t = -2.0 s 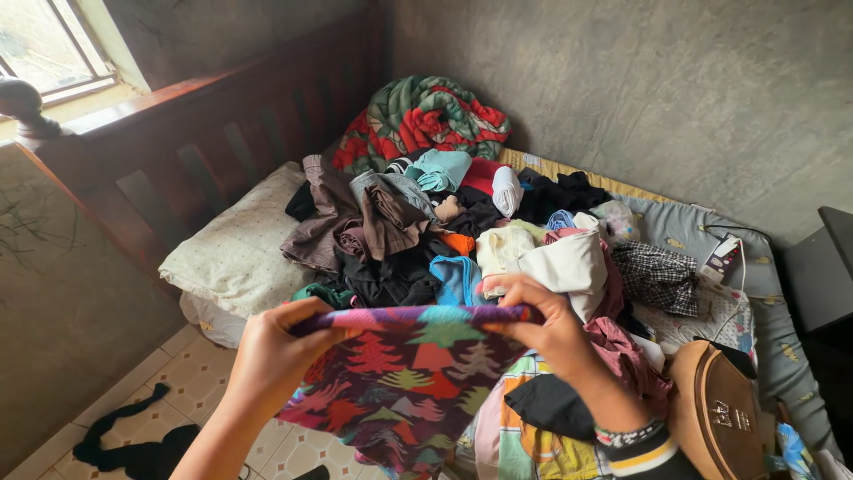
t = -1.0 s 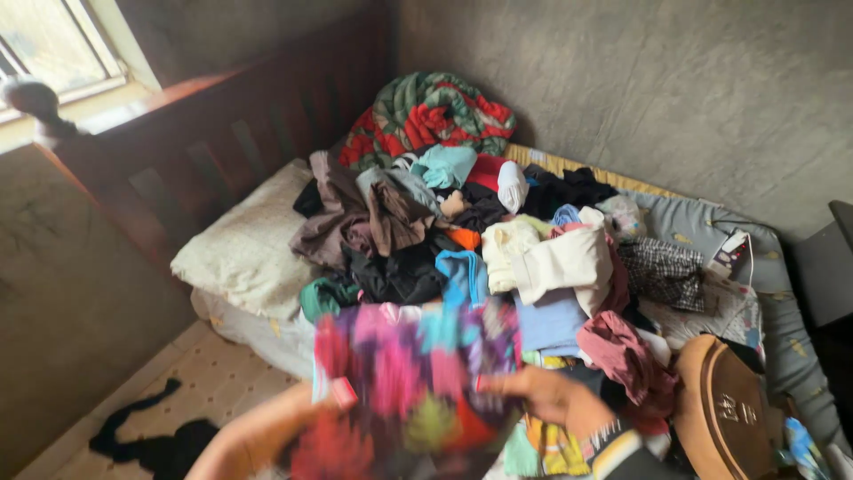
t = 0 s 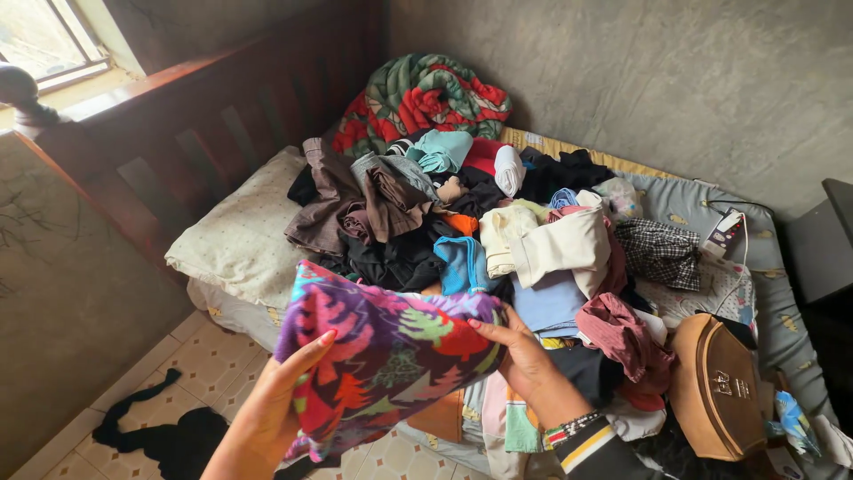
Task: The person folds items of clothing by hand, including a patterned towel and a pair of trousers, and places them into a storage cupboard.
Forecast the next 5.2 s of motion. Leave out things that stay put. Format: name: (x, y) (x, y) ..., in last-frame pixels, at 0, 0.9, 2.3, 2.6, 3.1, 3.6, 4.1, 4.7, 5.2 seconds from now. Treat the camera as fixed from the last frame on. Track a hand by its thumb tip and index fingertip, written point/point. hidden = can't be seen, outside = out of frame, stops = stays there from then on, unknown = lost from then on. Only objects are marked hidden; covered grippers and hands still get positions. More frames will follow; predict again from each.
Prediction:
purple tree-patterned fleece cloth: (384, 353) (380, 348) (395, 358) (411, 378) (395, 357) (425, 403) (417, 336) (400, 381) (399, 374)
left hand: (327, 343)/(342, 322) (305, 328)/(312, 314) (296, 349)/(253, 314) (317, 352)/(322, 327) (285, 337)/(331, 329) (366, 390)/(386, 380) (277, 302)/(315, 284) (337, 352)/(353, 338) (303, 339)/(319, 328)
right hand: (476, 323)/(475, 299) (489, 301)/(480, 277) (500, 277)/(489, 271) (502, 315)/(475, 329) (495, 330)/(483, 313) (478, 385)/(479, 381) (575, 277)/(526, 274) (478, 329)/(463, 320) (481, 322)/(471, 305)

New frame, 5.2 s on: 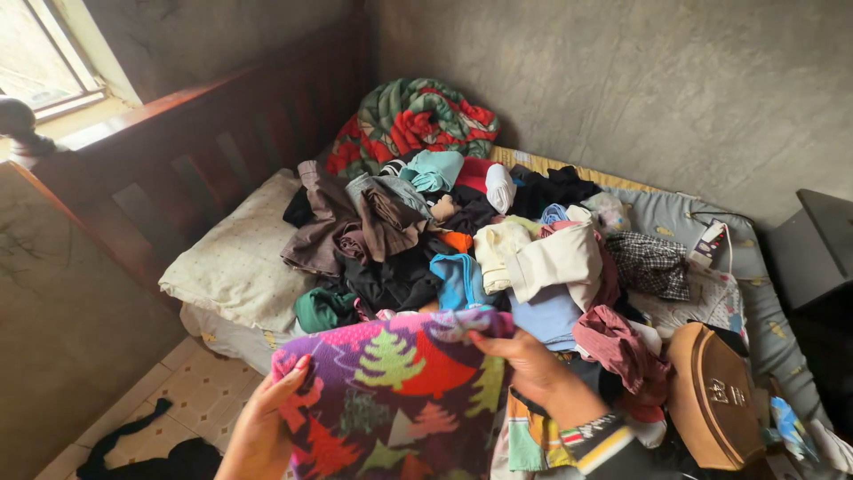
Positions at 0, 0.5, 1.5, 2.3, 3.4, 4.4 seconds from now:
purple tree-patterned fleece cloth: (396, 393) (409, 364) (395, 357) (366, 346) (423, 361) (413, 391)
left hand: (298, 361)/(313, 349) (313, 366)/(343, 376) (287, 357)/(287, 335) (189, 310)/(270, 307) (390, 380)/(337, 293) (375, 360)/(354, 345)
right hand: (477, 337)/(466, 320) (497, 312)/(487, 297) (516, 294)/(513, 280) (496, 338)/(469, 322) (499, 336)/(528, 281) (486, 384)/(471, 346)

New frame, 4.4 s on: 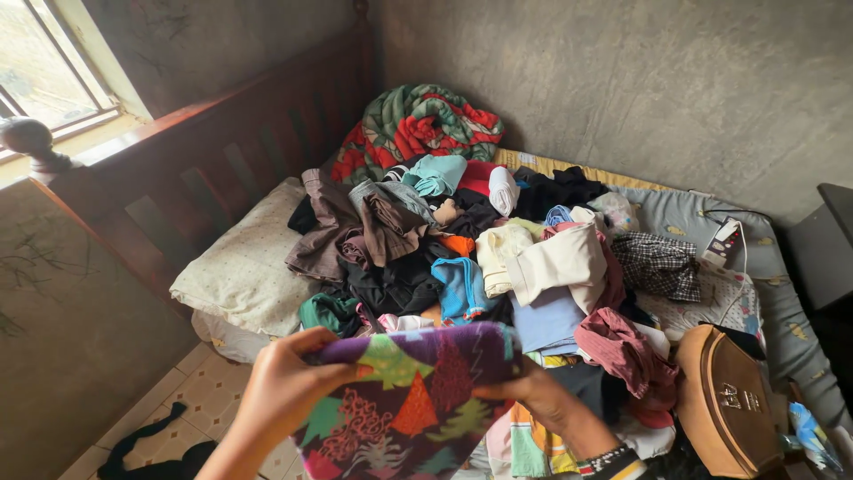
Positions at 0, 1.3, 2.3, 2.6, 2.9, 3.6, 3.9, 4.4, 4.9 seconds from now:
purple tree-patterned fleece cloth: (407, 397) (418, 375) (440, 391) (449, 389) (436, 398) (394, 393) (435, 357) (421, 333) (425, 288)
left hand: (367, 367)/(347, 352) (334, 411)/(327, 339) (337, 348)/(354, 341) (339, 327)/(366, 334) (335, 316)/(361, 316) (325, 325)/(336, 334) (332, 347)/(322, 378) (351, 328)/(379, 323) (378, 319)/(390, 303)
right hand: (481, 390)/(467, 351) (516, 355)/(504, 305) (552, 341)/(542, 311) (560, 323)/(558, 311) (546, 362)/(513, 363) (481, 401)/(459, 392) (484, 362)/(477, 354) (475, 364)/(465, 354) (538, 305)/(495, 300)

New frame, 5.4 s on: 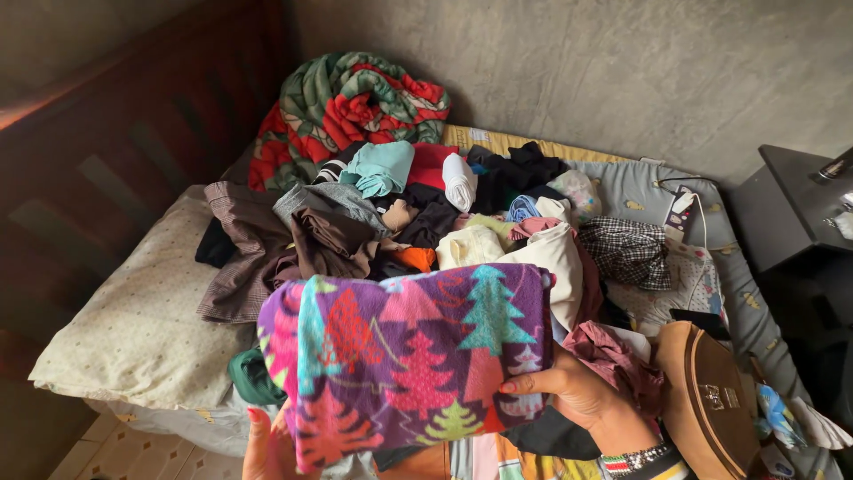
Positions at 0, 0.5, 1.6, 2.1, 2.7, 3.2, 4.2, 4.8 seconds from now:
purple tree-patterned fleece cloth: (411, 360) (403, 372) (354, 448) outside hidden hidden hidden hidden
left hand: (249, 412)/(315, 377) (328, 380)/(335, 373) outside outside outside unknown
right hand: (507, 388)/(490, 332) (506, 333)/(489, 325) (416, 365)/(401, 382) outside outside outside outside outside

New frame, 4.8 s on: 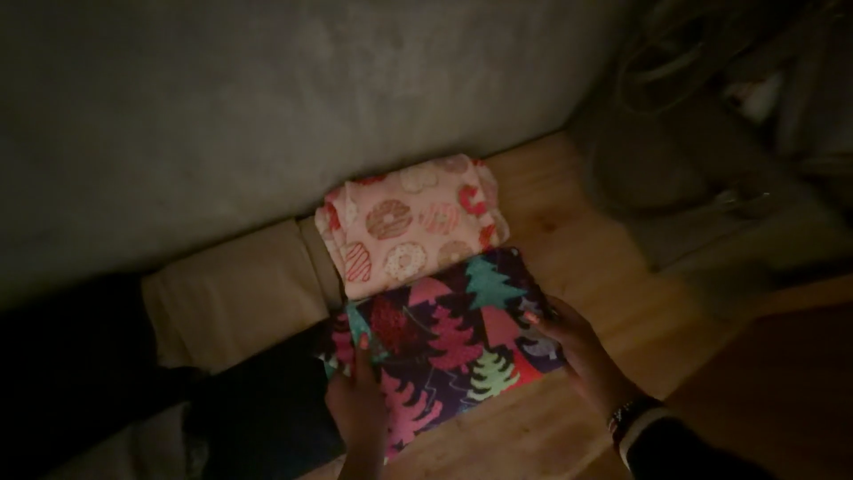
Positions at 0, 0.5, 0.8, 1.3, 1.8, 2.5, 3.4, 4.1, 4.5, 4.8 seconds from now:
purple tree-patterned fleece cloth: (446, 344) (419, 365) (419, 347) (425, 362) (420, 401) (420, 401) hidden hidden hidden hidden
left hand: (364, 344)/(371, 377) (360, 385)/(327, 381) (422, 354)/(385, 311) (413, 356)/(385, 317) (391, 449)/(366, 423) outside unknown
right hand: (534, 315)/(521, 300) (515, 336)/(514, 316) (474, 316)/(483, 275) (481, 331)/(494, 284) (497, 472)/(495, 444) outside unknown

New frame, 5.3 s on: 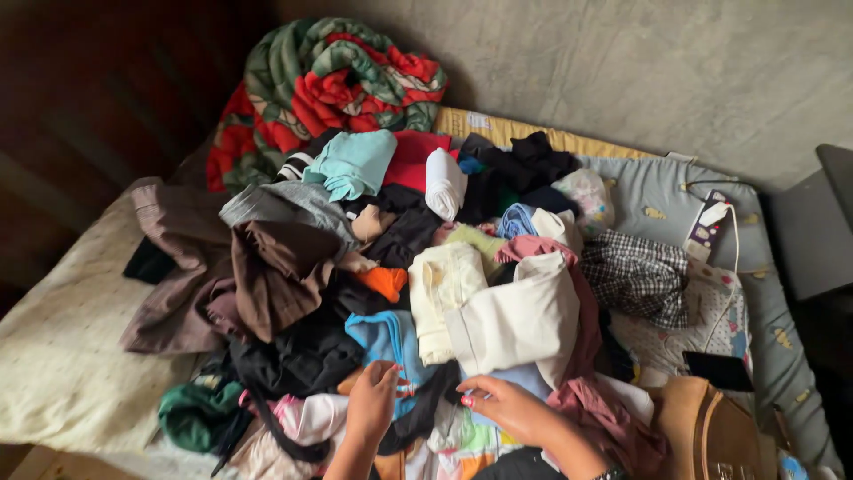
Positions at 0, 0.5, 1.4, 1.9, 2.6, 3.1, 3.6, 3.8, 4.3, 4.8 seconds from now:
brown trousers: (280, 271) (280, 271) (327, 267) (350, 282) (404, 403) outside outside outside outside outside
left hand: (394, 369)/(399, 371) (362, 330)/(348, 308) (343, 298)/(335, 296) (430, 288)/(416, 277) (381, 374)/(393, 359) outside outside outside outside outside
right hand: (466, 405)/(460, 396) (430, 369)/(428, 362) (402, 350)/(398, 337) (424, 314)/(415, 307) (482, 461)/(441, 442) (401, 458)/(387, 441) outside outside outside outside

